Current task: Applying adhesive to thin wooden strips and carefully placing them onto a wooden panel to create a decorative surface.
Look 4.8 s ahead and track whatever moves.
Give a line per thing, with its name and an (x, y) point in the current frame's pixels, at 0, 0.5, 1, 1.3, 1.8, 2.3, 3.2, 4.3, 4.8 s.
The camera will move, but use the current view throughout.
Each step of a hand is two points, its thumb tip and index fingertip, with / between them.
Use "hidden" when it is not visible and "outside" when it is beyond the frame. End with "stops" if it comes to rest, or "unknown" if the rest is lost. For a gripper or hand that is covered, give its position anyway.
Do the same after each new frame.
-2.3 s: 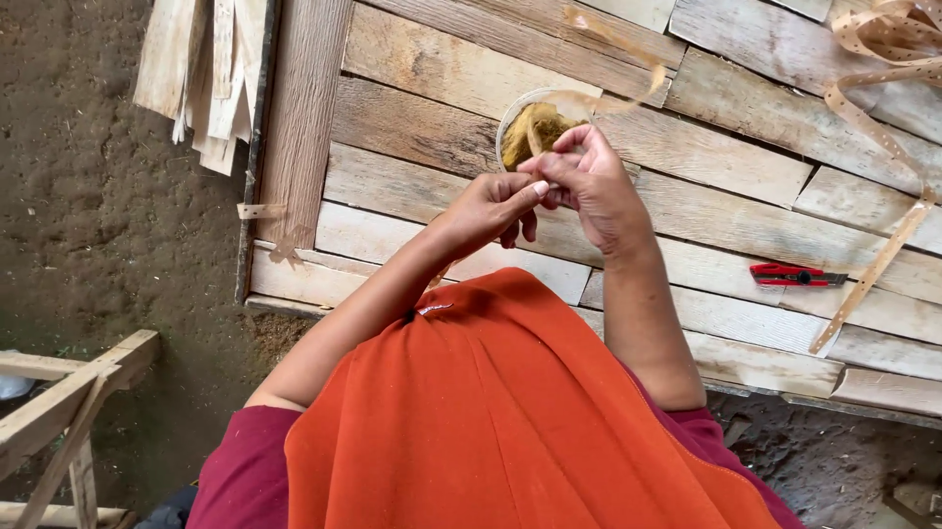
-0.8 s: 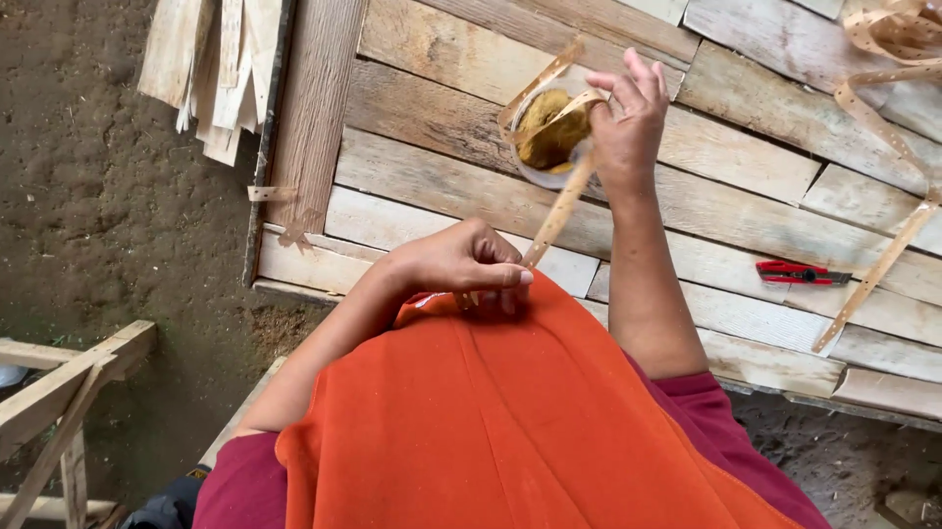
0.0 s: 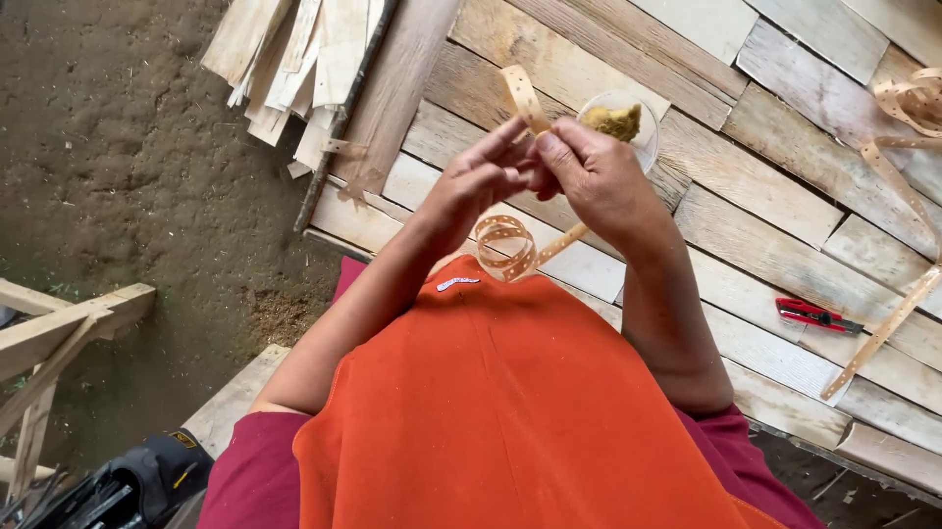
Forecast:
perforated brown paper tape strip: (537, 242) (416, 196) (297, 131) (286, 84) outside outside outside outside outside
left hand: (515, 174)/(531, 111) (371, 109)/(390, 83) (351, 122)/(383, 92) (253, 38)/(274, 7) outside outside outside outside outside
right hand: (534, 129)/(521, 154) (423, 29)/(385, 50) outside (310, 5)/outside (313, 37)/outside outside outside outside outside

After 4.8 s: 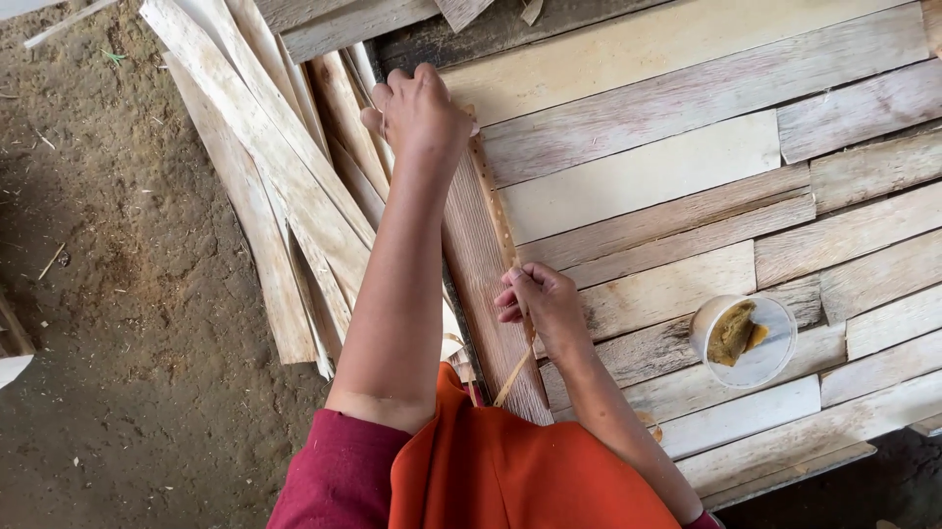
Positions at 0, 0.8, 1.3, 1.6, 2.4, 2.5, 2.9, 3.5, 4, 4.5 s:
perforated brown paper tape strip: (506, 242) (513, 247) (515, 272) (522, 290) (524, 308) (524, 311) (528, 323) (540, 362) (538, 369) (540, 378)
left hand: (441, 116)/(439, 97) (472, 144)/(474, 108) (482, 152)/(473, 106) (485, 153)/(475, 105) (483, 190)/(487, 125) (506, 209)/(505, 162) (513, 229)/(506, 185) (522, 253)/(506, 188) (527, 312)/(523, 272) (531, 356)/(532, 311)
right hand: (510, 271)/(502, 281) (512, 267)/(502, 279) (511, 279)/(507, 287) (520, 298)/(515, 306) (524, 309)/(518, 323) (523, 308)/(517, 323) (526, 325)/(519, 335) (539, 365)/(537, 384) (533, 368)/(536, 393) (537, 391)/(537, 399)

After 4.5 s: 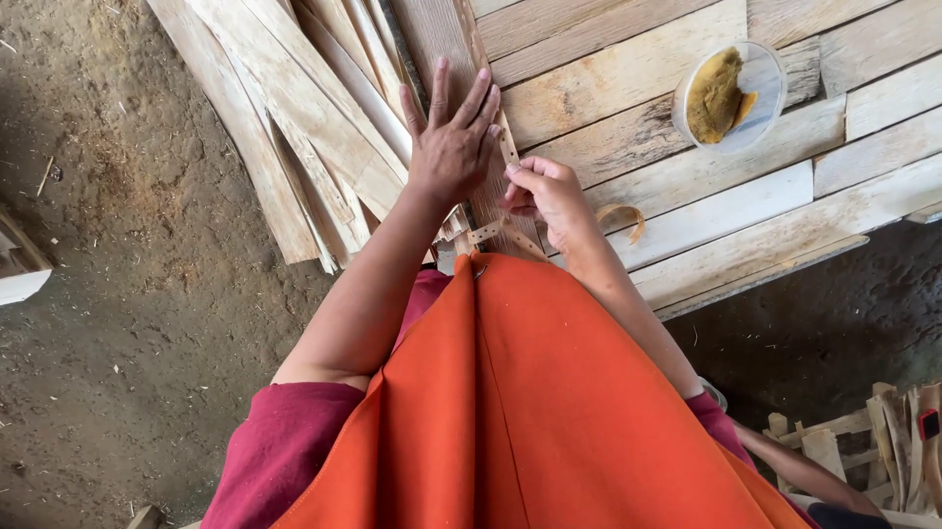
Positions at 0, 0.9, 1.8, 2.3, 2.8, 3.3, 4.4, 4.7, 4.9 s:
perforated brown paper tape strip: (511, 156) (538, 230) (537, 237) (553, 259) (558, 273) (560, 273) (579, 303) (577, 307) (576, 313)
left hand: (499, 130)/(498, 84) (507, 127)/(498, 84) (525, 175)/(506, 130) (534, 184)/(509, 123) (534, 191)/(527, 148) (536, 210)/(535, 163) (547, 251)/(543, 208) (557, 265)/(546, 209) (549, 259)/(547, 209)
right hand: (509, 170)/(509, 178) (529, 210)/(526, 229) (529, 214)/(539, 247) (549, 261)/(547, 276) (552, 265)/(549, 285) (553, 273)/(551, 279) (560, 292)/(570, 316) (558, 296)/(560, 319) (559, 300)/(566, 327)

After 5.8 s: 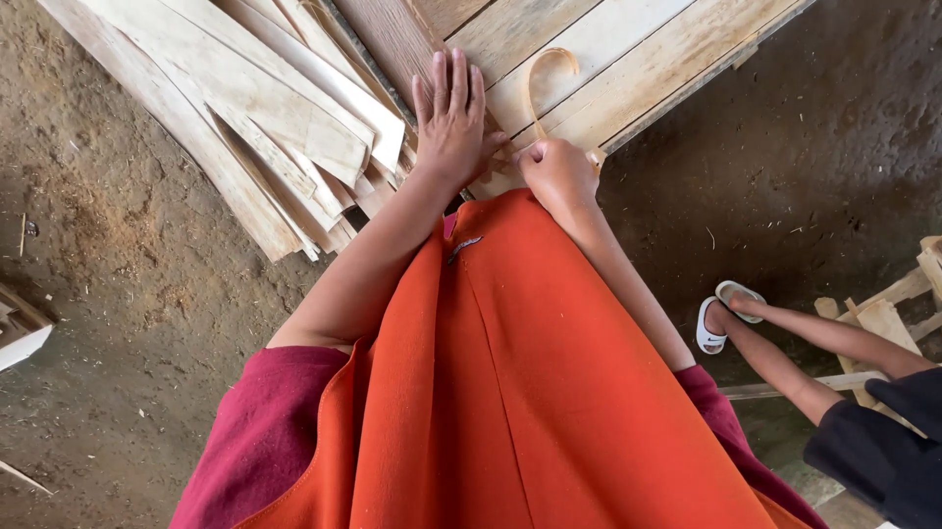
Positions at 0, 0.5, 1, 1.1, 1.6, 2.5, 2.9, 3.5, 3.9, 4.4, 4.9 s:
perforated brown paper tape strip: (536, 135) (542, 135) (550, 144) (547, 145) (553, 134) (618, 142) (618, 142) (618, 142) (542, 163) (553, 174) (550, 180)
clear plastic tub with yellow sponge: hidden hidden hidden hidden hidden outside (598, 3) (608, 7) stops
left hand: (506, 133)/(478, 65) (518, 146)/(481, 65) (525, 152)/(477, 63) (535, 157)/(477, 63) (531, 156)/(478, 63) (503, 91)/(474, 71) (485, 103)/(474, 70) (456, 108)/(480, 57) (482, 104)/(476, 68) (497, 113)/(478, 63) (500, 114)/(478, 63)
right hand: (525, 157)/(523, 172) (530, 165)/(536, 184) (527, 166)/(534, 173) (527, 167)/(533, 176) (539, 161)/(547, 152) outside (581, 41)/(585, 10) (576, 19)/outside (513, 128)/(528, 129) (506, 136)/(514, 122) (516, 146)/(529, 143)

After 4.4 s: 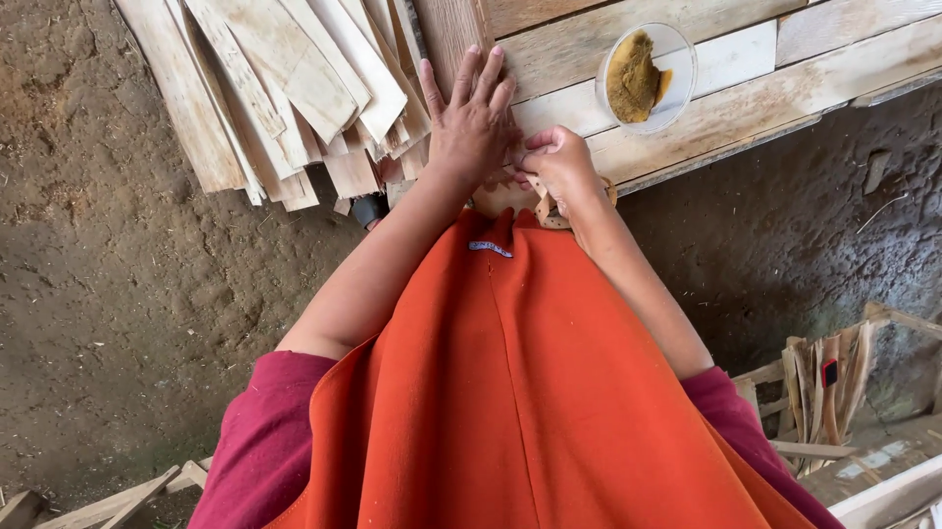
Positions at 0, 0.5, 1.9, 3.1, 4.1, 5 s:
perforated brown paper tape strip: (548, 206) (544, 211) (544, 201) (540, 204) (522, 214) (526, 218)
left hand: (515, 131)/(512, 77) (517, 133)/(512, 76) (514, 134)/(505, 82) (516, 135)/(507, 82) (517, 142)/(505, 80) (539, 188)/(510, 69)
right hand: (517, 156)/(529, 146) (524, 169)/(537, 170) (531, 152)/(539, 159) (519, 155)/(528, 165) (517, 189)/(524, 203) (519, 190)/(529, 210)

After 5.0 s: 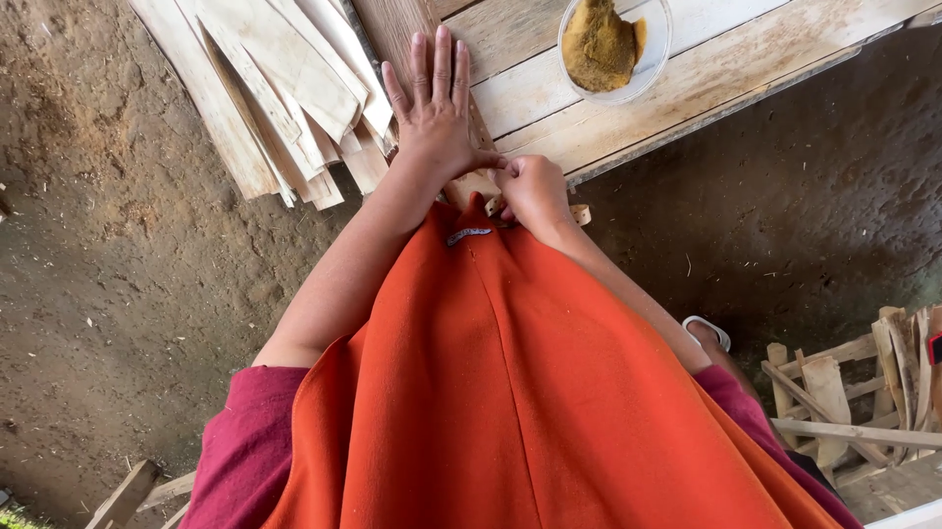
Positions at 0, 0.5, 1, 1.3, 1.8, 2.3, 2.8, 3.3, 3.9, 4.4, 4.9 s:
perforated brown paper tape strip: (500, 200) (525, 137) (516, 142) (527, 156) outside outside outside outside outside outside outside
left hand: (512, 167)/(462, 44) (507, 173)/(463, 43) (484, 135)/(459, 38) (463, 54)/outside outside outside outside outside outside outside (448, 45)/outside
right hand: (490, 171)/(500, 192) (494, 142)/(530, 140) (499, 160)/(530, 140) (492, 112)/(512, 92) outside outside outside outside outside outside outside

